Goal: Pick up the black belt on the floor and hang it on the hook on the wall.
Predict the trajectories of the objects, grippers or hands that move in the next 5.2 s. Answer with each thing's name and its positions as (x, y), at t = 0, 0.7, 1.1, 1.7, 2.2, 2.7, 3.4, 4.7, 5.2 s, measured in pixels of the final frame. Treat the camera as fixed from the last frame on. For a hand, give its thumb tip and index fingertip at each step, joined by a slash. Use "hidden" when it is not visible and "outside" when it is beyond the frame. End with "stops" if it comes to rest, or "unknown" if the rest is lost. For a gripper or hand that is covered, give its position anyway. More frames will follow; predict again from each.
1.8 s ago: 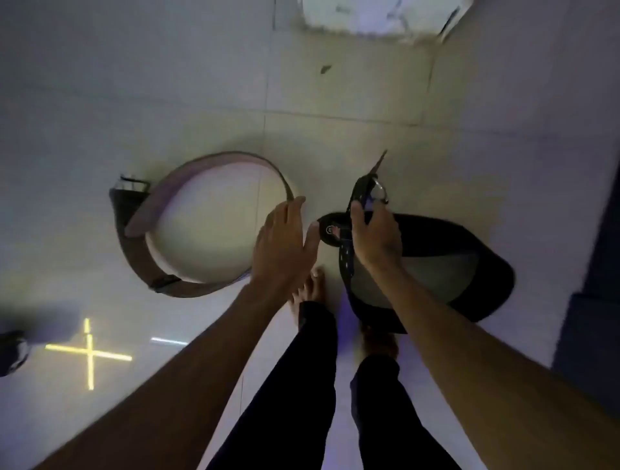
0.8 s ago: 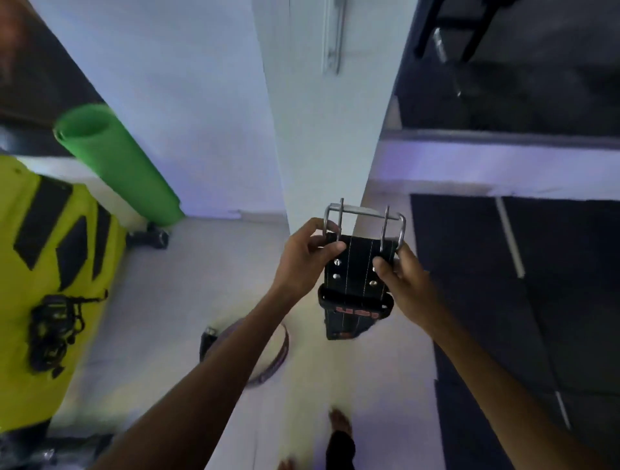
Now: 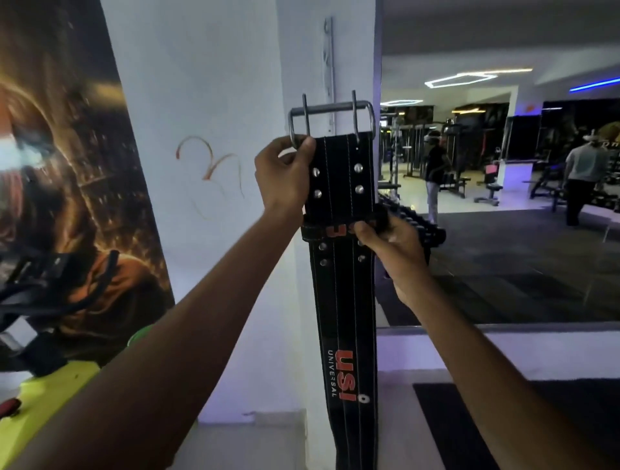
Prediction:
black USI weightlifting belt: (344, 305) (368, 286) (361, 280) (358, 274) (358, 273) (365, 276) (377, 287) (402, 276) (356, 231)
left hand: (310, 142)/(310, 145) (333, 78)/(328, 85) (323, 80)/(320, 88) (319, 90)/(320, 96) (330, 223)/(336, 210) (346, 273)/(351, 263) (320, 228)/(329, 230) (361, 159)/(369, 138) (330, 147)/(329, 129)
right hand: (356, 226)/(356, 219) (377, 250)/(379, 249) (362, 324)/(370, 329) (367, 82)/(358, 91) (362, 92)/(361, 83) (378, 91)/(376, 83) (393, 100)/(389, 95) (406, 139)/(401, 134) (362, 132)/(357, 129)

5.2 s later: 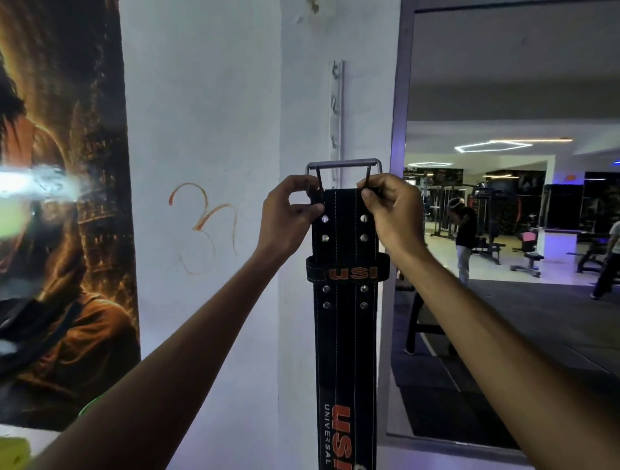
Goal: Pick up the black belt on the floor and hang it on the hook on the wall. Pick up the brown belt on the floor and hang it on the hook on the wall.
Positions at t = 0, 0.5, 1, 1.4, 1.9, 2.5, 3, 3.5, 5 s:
black USI weightlifting belt: (346, 349) (328, 292) (331, 296) (329, 298) (329, 304) (301, 401) stops
left hand: (319, 210)/(318, 186) (311, 192)/(311, 171) (315, 201)/(310, 189) (317, 186)/(312, 194) (311, 217)/(307, 204) (284, 275)/(285, 259) outside outside outside
right hand: (367, 193)/(359, 188) (347, 180)/(343, 177) (345, 195)/(355, 188) (345, 190)/(356, 183) (347, 217)/(350, 203) (345, 276)/(343, 262) outside outside outside

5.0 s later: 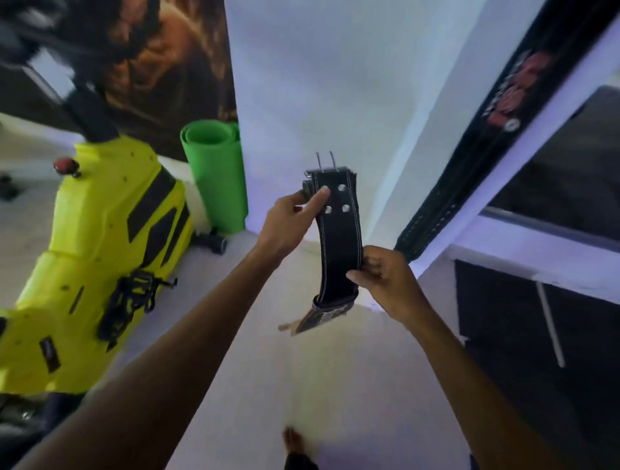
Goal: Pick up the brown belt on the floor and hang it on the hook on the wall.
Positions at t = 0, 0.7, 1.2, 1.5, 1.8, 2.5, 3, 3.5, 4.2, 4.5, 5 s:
brown-lined Rishi Fitness belt: (337, 271) outside outside outside outside outside outside outside outside outside outside
right hand: (349, 274)/(344, 258) outside unknown

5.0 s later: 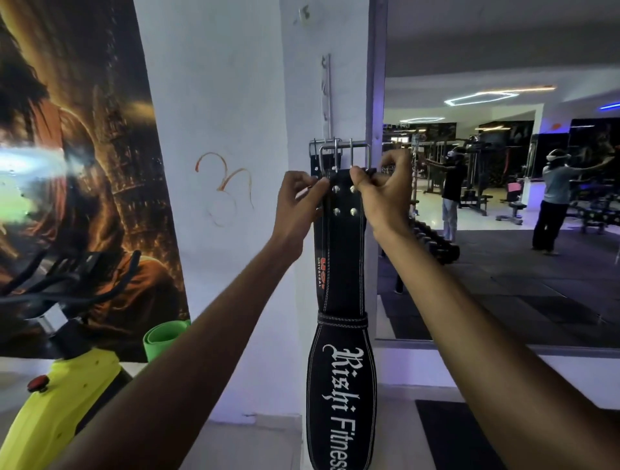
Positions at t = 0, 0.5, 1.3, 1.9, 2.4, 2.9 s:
brown-lined Rishi Fitness belt: (343, 328) (354, 299) (323, 201) (327, 178) stops
left hand: (325, 183)/(314, 187) (337, 179)/(343, 162) (318, 125)/(314, 109) (321, 98)/(313, 89) (318, 94)/(319, 104) (319, 94)/(316, 103)
right hand: (355, 171)/(377, 166) (355, 170)/(353, 160) (327, 119)/(334, 103) (326, 91)/(333, 83) (325, 91)/(337, 89) (326, 93)/(336, 93)

